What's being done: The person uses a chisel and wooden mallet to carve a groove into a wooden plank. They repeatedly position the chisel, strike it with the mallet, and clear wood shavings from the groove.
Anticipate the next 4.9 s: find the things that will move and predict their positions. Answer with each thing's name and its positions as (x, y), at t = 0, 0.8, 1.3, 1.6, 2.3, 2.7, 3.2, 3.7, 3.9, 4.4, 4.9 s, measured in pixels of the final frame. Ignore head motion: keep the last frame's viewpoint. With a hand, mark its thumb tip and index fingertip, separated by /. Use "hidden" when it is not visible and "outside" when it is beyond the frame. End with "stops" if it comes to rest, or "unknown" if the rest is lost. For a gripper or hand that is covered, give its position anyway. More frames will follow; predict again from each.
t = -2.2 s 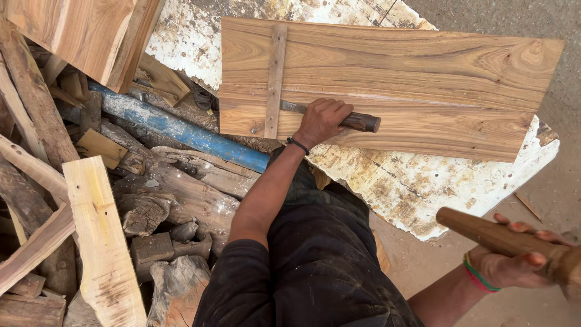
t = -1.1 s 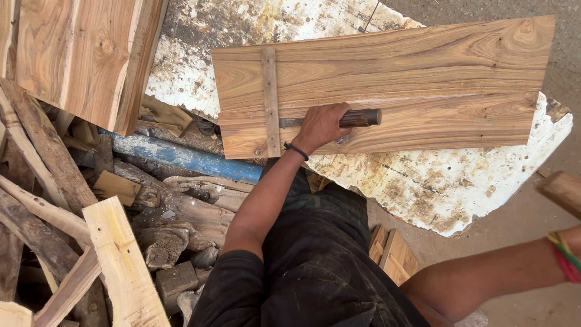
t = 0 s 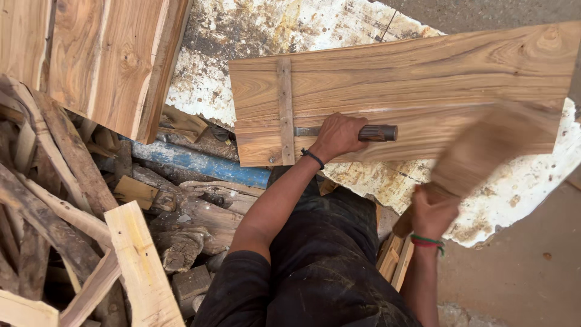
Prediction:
chisel with dark handle: (346, 133) (338, 137) (334, 138) (333, 136) (330, 141) (331, 126) stops
wooden mallet: (458, 168) (504, 193) (545, 214) outside (548, 205) (439, 159) outside (404, 145) (433, 143) (473, 132) (519, 127)
left hand: (363, 144)/(355, 135) (360, 145)/(354, 134) (355, 143)/(352, 130) (356, 145)/(352, 130) (350, 155)/(340, 121) (213, 127)/(202, 119) (210, 132)/(203, 122) (216, 128)/(208, 118) (214, 131)/(207, 121) (218, 129)/(213, 119) (214, 135)/(214, 125)

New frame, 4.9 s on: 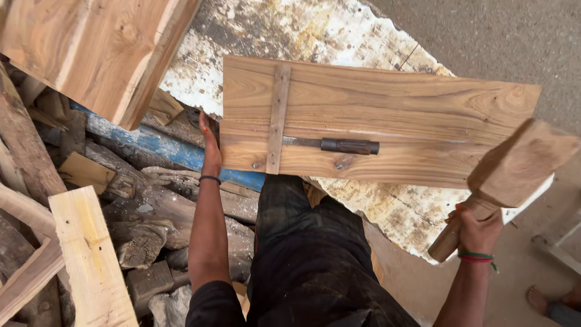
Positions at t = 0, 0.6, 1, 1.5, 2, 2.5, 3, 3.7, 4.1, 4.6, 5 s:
chisel with dark handle: (330, 144) (330, 144) (330, 144) (329, 147) (334, 157) (335, 156) (338, 152) (336, 160) (344, 154) (339, 150) (332, 148)
wooden mallet: (497, 183) (398, 177) (435, 157) (430, 159) stops
left hand: (204, 129)/(203, 115) (208, 139)/(201, 125) (225, 138)/(199, 126) (376, 194)/(377, 179) (376, 192)/(382, 171) (378, 185)/(379, 178) (378, 183)/(384, 171) (383, 175)/(395, 154) (389, 173)/(396, 165) (380, 176)/(395, 163) (382, 190)/(387, 165)
right hand: (464, 213)/(469, 207) (380, 202)/(391, 193) (417, 186)/(436, 189) (352, 163)/(366, 132) (358, 170)/(367, 155) (357, 172)/(369, 157) (351, 166)/(362, 151) (356, 181)/(372, 163) (355, 170)/(370, 154) (348, 161)/(360, 145) (370, 130)/(391, 120)

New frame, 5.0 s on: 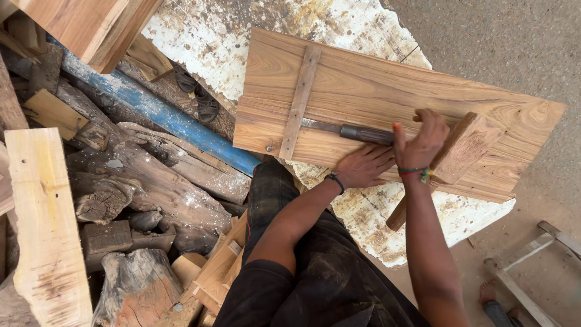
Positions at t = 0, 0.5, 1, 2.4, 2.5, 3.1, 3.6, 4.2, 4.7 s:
chisel with dark handle: (349, 132) (348, 124) (342, 132) (344, 126) (342, 128) (330, 123) stops
wooden mallet: (452, 162) (439, 161) (443, 171) (466, 168) (520, 181) (415, 162) (465, 155) (501, 210) (430, 180)
left hand: (385, 183)/(394, 159) (371, 133)/(370, 119) (370, 147)/(365, 133) (374, 140)/(376, 120) (376, 144)/(372, 121) (242, 87)/(218, 68) (241, 80)/(224, 68) (241, 80)/(216, 62) (242, 83)/(219, 63)
right hand: (393, 119)/(415, 113) (413, 168)/(453, 170) (417, 175)/(456, 176) (433, 183)/(453, 172) (473, 191)/(497, 185) (392, 177)/(407, 166) (430, 175)/(468, 171) (460, 207)/(460, 205) (396, 196)/(403, 187)

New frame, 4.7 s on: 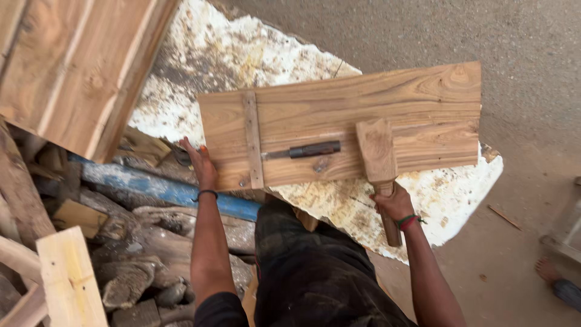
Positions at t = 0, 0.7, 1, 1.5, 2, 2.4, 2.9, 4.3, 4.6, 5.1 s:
chisel with dark handle: (297, 152) (297, 152) (297, 152) (297, 152) (305, 151) (297, 155) (326, 162) (303, 124) (294, 114) (274, 124)
wooden mallet: (380, 171) (413, 155) (358, 157) (385, 130) stops
narrow wooden strip: (252, 139) (252, 139) (252, 139) (252, 139) (252, 139) (252, 139) (252, 139) (252, 139) (252, 139) (237, 135)
left hand: (202, 143)/(182, 133) (206, 149)/(185, 135) (201, 148)/(181, 135) (207, 140)/(182, 130) (223, 113)/(207, 98) (221, 109)/(206, 92) (232, 122)/(222, 108) (208, 115)/(199, 104) (209, 121)/(195, 113) (234, 160)/(225, 167)
right hand: (373, 196)/(377, 186) (392, 178)/(394, 174) (348, 182)/(358, 173) (351, 132)/(367, 121) (305, 131)/(323, 141) (303, 135)/(318, 147) (343, 148)/(348, 161) (327, 102)/(337, 115) (321, 95)/(328, 110) (293, 112)/(309, 133)

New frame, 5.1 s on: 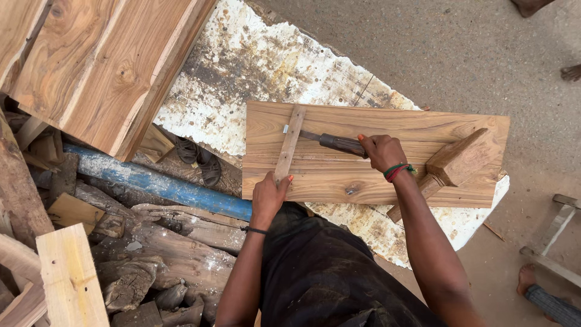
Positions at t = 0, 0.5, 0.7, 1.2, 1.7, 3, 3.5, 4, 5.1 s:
chisel with dark handle: (327, 140) (345, 156) (339, 154) (336, 141) (336, 141) (336, 141) (336, 141) (336, 141) (490, 184)
wooden mallet: (447, 171) (447, 171) (447, 171) (447, 171) (447, 171) (449, 156) outside outside hidden
wide wood-grain plank: (372, 155) (372, 155) (372, 155) (372, 155) (372, 155) (372, 155) (372, 155) (372, 155) (340, 126)
narrow wooden strip: (289, 147) (299, 148) (295, 80) (339, 135) (488, 256) hidden hidden hidden hidden
left hand: (291, 175)/(277, 180) (297, 176)/(279, 175) (272, 130)/(248, 126) (326, 176)/(321, 173) (416, 252)/(415, 232) (336, 194)/(329, 170) (333, 175)/(339, 165) (335, 185)/(339, 176) (303, 173)/(313, 144)
right hand: (359, 133)/(369, 154) (378, 161)/(376, 174) (376, 164)/(371, 179) (372, 176)/(389, 164) (453, 251)/(451, 246) (418, 198)/(421, 196) (234, 37)/(240, 15) (244, 14)/outside (469, 188)/(476, 193)

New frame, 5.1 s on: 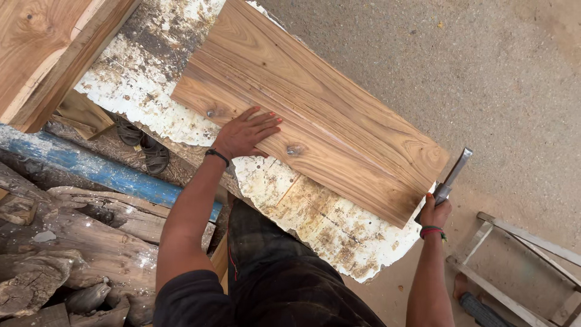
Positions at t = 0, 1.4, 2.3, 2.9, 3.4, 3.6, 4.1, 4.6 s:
chisel with dark handle: (447, 185) (347, 226) (349, 225) (346, 210) (347, 244) (345, 246) (348, 247) (343, 231)
wide wood-grain plank: (309, 114) (282, 107) (288, 98) (300, 117) (305, 145) (309, 147) (313, 141) (313, 133)
left hand: (265, 158)/(278, 127) (223, 135)/(205, 110) (291, 216)/(283, 214) (302, 208)/(291, 210) (272, 196)/(245, 186) (303, 177)/(282, 159) (300, 176)/(288, 158) (307, 179)/(289, 160)
right hand: (428, 188)/(434, 194) (336, 245)/(345, 245) (349, 248)/(358, 227) (349, 238)/(355, 213) (357, 265)/(359, 248) (354, 266)/(357, 249) (355, 265)/(360, 251) (350, 249)/(355, 233)

